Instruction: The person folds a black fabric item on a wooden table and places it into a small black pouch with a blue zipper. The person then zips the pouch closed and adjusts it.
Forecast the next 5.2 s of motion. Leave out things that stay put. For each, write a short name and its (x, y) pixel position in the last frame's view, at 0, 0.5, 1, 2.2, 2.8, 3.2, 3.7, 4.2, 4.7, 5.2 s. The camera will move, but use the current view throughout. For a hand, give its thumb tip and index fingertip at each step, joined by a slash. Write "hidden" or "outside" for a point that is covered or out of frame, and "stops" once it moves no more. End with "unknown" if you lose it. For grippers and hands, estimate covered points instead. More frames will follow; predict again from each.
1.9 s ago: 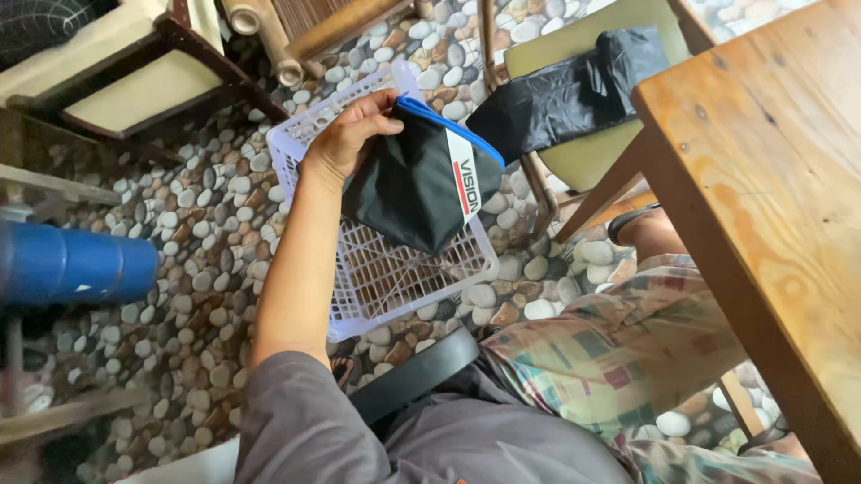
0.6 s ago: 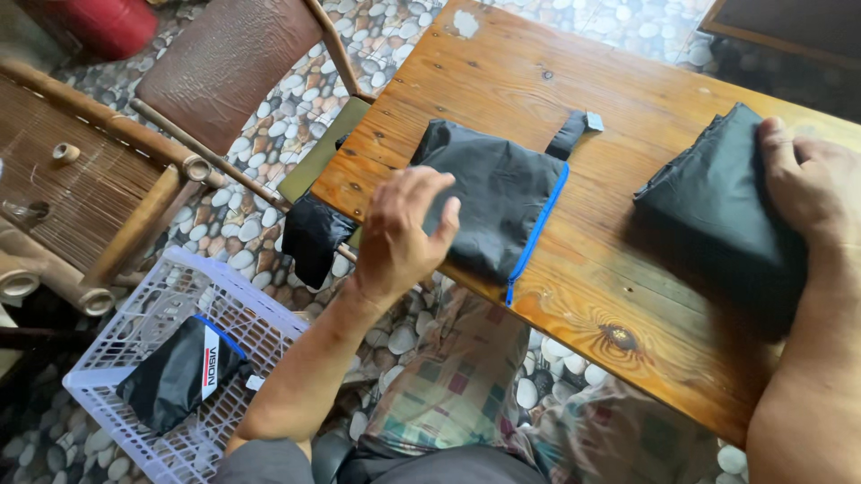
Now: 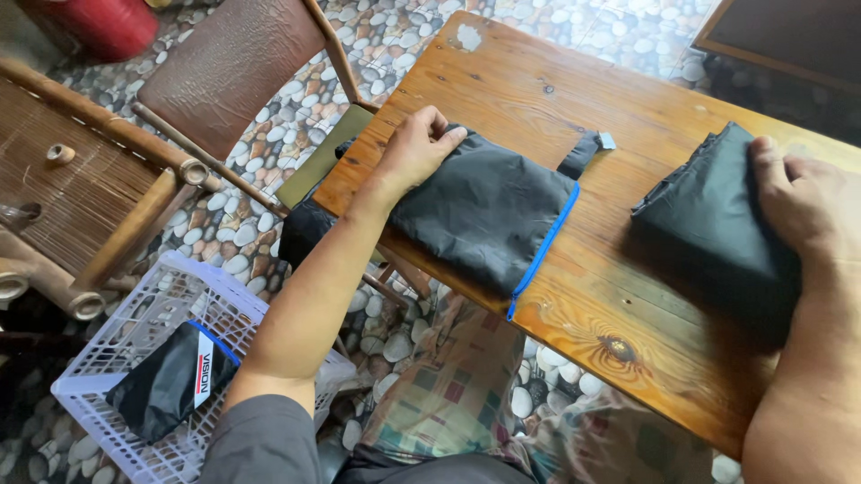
black pouch with blue zipper: (484, 211) (507, 213) (508, 211) (566, 259) (588, 260) (584, 318) (593, 317) (589, 316) (594, 257) (594, 267)
folded black fabric: (717, 229) (718, 226) (719, 225) (775, 227) (820, 221) (570, 244) (574, 246) (572, 248) (787, 232) (795, 220)
left hand: (463, 131)/(442, 139) (470, 131)/(451, 107) (514, 282)/(524, 257) (526, 182)/(510, 176) (535, 176)/(513, 179) (518, 175)/(513, 173) (521, 179)/(518, 170) (525, 176)/(519, 169) (543, 177)/(518, 170) (691, 187)/(666, 120)
right hand: (760, 140)/(773, 196) (760, 140)/(773, 194) (760, 139)/(773, 197) (844, 134)/(849, 212) outside (545, 155)/(581, 196) (554, 160)/(582, 203) (554, 162)/(587, 206) (843, 127)/(816, 183) outside

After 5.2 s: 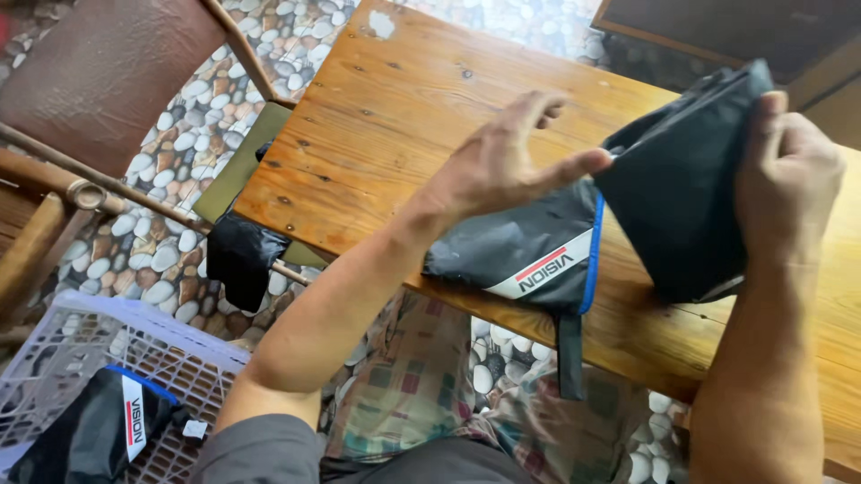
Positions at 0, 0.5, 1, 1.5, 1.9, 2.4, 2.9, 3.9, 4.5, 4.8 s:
black pouch with blue zipper: (522, 246) (522, 246) (522, 246) (522, 246) (522, 246) (522, 246) (522, 246) (501, 154) (471, 164) (450, 156)
folded black fabric: (686, 181) (672, 141) (604, 85) (605, 103) (622, 123) (662, 189) (763, 172) (766, 162) (647, 207) (629, 226)
left hand: (597, 163)/(571, 101) (633, 106)/(625, 74) (554, 63)/(522, 51) (535, 66)/(531, 60) (565, 86)/(559, 77) (671, 136)/(670, 127) (627, 145)/(601, 146) (555, 119)/(533, 120) (581, 103)/(559, 107) (551, 110)/(549, 77)
right hand: (774, 97)/(773, 170) outside/(856, 79) (670, 115)/(691, 100) (656, 129)/(685, 165) (704, 123)/(825, 52) (668, 164)/(720, 97) (820, 120)/(830, 157) (841, 111)/(842, 129) (671, 164)/(706, 145) (651, 168)/(681, 116)

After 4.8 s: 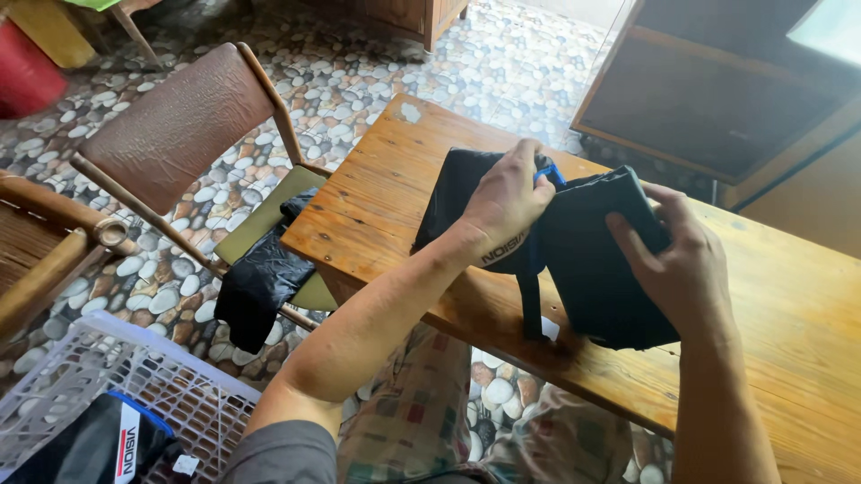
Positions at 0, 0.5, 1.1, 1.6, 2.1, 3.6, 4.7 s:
black pouch with blue zipper: (471, 204) (458, 203) (482, 138) (494, 147) (520, 117) (607, 103) (688, 132)
folded black fabric: (605, 262) (597, 260) (581, 250) (585, 242) (576, 249) (593, 264) (592, 261)
left hand: (546, 177)/(544, 155) (552, 167)/(539, 174) (559, 162)/(559, 155) (555, 168)/(562, 151) (567, 166)/(578, 153) (562, 184)/(516, 128) (606, 226)/(592, 174)
right hand: (618, 218)/(637, 186) (610, 228)/(618, 201) (580, 234)/(593, 194) (588, 226)/(605, 190) (574, 221)/(582, 184) (627, 216)/(666, 192) (657, 234)/(690, 203)

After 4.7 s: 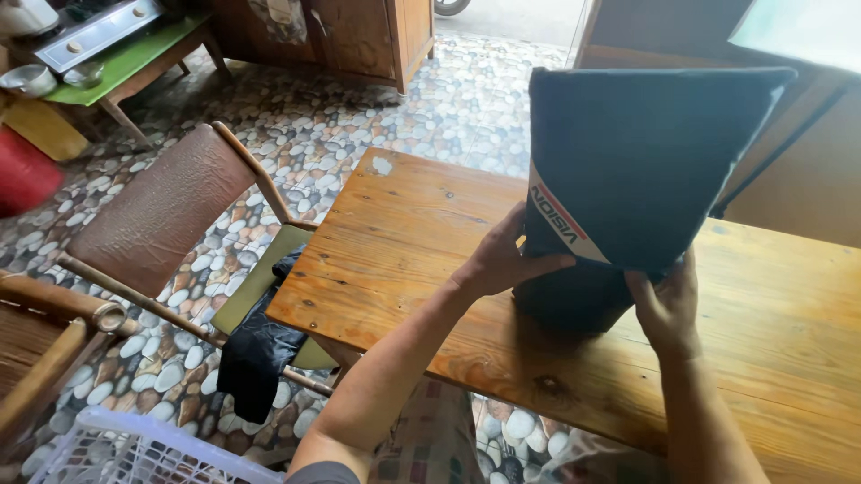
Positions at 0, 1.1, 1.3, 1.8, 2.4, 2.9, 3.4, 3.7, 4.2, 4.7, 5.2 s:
black pouch with blue zipper: (635, 164) (616, 188) (605, 185) (560, 144) (489, 126) (514, 137) (530, 159) (520, 204) (481, 212) (487, 208) (494, 217)
folded black fabric: (572, 296) (564, 310) (562, 306) (563, 284) (574, 246) (610, 257) (631, 257) (611, 270) (600, 285) (600, 284) (597, 293)
left hand: (576, 262)/(555, 211) (555, 276)/(548, 229) (555, 274)/(547, 226) (542, 228)/(528, 211) (510, 199)/(498, 200) (539, 220)/(533, 207) (541, 248)/(521, 261) (536, 250)/(542, 159) (540, 262)/(566, 211) (549, 271)/(558, 212) (539, 266)/(563, 242)
right hand: (630, 260)/(656, 227) (598, 312)/(626, 250) (574, 310)/(585, 271) (569, 312)/(588, 258) (618, 263)/(598, 249) (616, 285)/(629, 269) (622, 264)/(644, 252) (600, 287)/(612, 304) (595, 290)/(606, 291) (596, 295)/(602, 258) (591, 298)/(595, 255)

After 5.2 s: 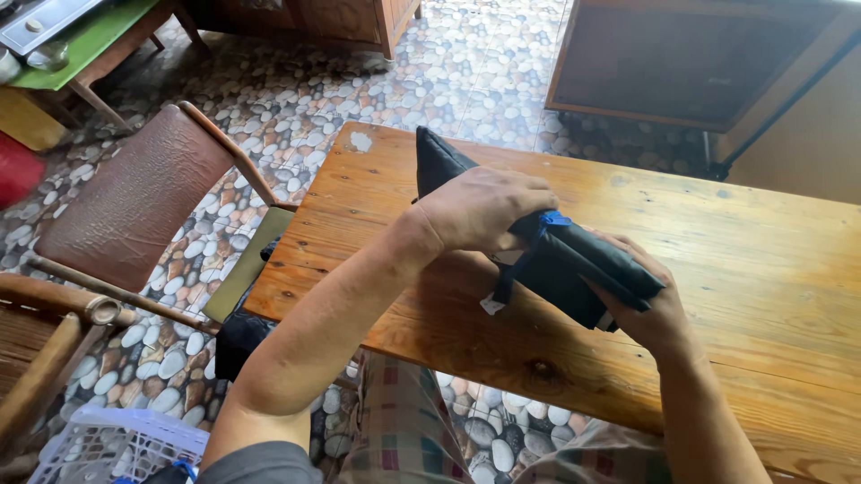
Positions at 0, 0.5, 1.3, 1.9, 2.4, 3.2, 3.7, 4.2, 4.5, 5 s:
black pouch with blue zipper: (474, 195) (549, 118) (551, 135) (586, 165) (582, 185) (564, 182) (561, 182) (582, 192) (619, 230) (605, 290)
folded black fabric: (587, 273) (639, 246) (621, 250) (638, 265) (637, 273) (626, 257) (634, 251) (685, 241) (743, 246) (713, 266)
left hand: (523, 246)/(549, 219) (536, 176)/(523, 149) (564, 190)/(543, 170) (595, 234)/(580, 205) (594, 232)/(571, 208) (581, 224)/(557, 207) (573, 219)/(554, 208) (572, 248)/(571, 234) (512, 235)/(510, 170) (542, 286)/(547, 271)
right hand: (580, 278)/(584, 233) (621, 229)/(644, 229) (605, 237)/(619, 214) (597, 237)/(600, 233) (580, 242)/(585, 235) (579, 247)/(586, 247) (602, 241)/(599, 222) (614, 231)/(630, 228) (672, 252)/(679, 242) (667, 298)/(669, 287)

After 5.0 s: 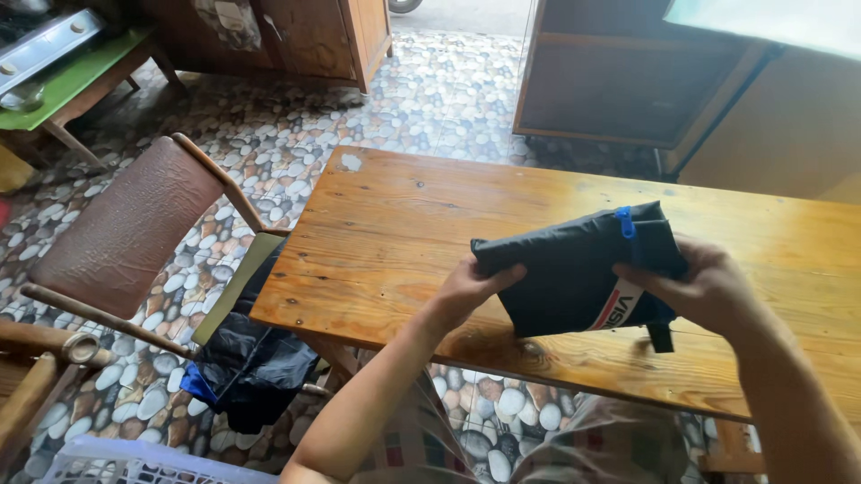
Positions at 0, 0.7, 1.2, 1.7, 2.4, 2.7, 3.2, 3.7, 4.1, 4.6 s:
black pouch with blue zipper: (576, 273) (585, 297) (590, 293) (588, 291) (591, 282) (591, 279) (595, 279) (598, 277) (589, 280) (593, 261)
folded black fabric: (659, 245) (587, 264) (597, 265) (600, 264) (591, 261) (588, 257) (596, 258) (593, 260) (587, 264) (592, 246)
left hand: (523, 271)/(525, 261) (580, 269)/(585, 256) (565, 260)/(572, 250) (564, 250)/(564, 250) (569, 250)/(556, 249) (563, 250)/(556, 221) (564, 244)/(570, 238) (581, 284)/(560, 242) (577, 288)/(551, 262) (579, 276)/(556, 256)
right hand: (626, 275)/(627, 268) (601, 291)/(612, 271) (617, 279)/(617, 265) (623, 257)/(619, 268) (609, 263)/(605, 266) (613, 263)/(609, 268) (614, 263)/(612, 268) (611, 264)/(611, 272) (604, 272)/(605, 274) (597, 283)/(610, 249)

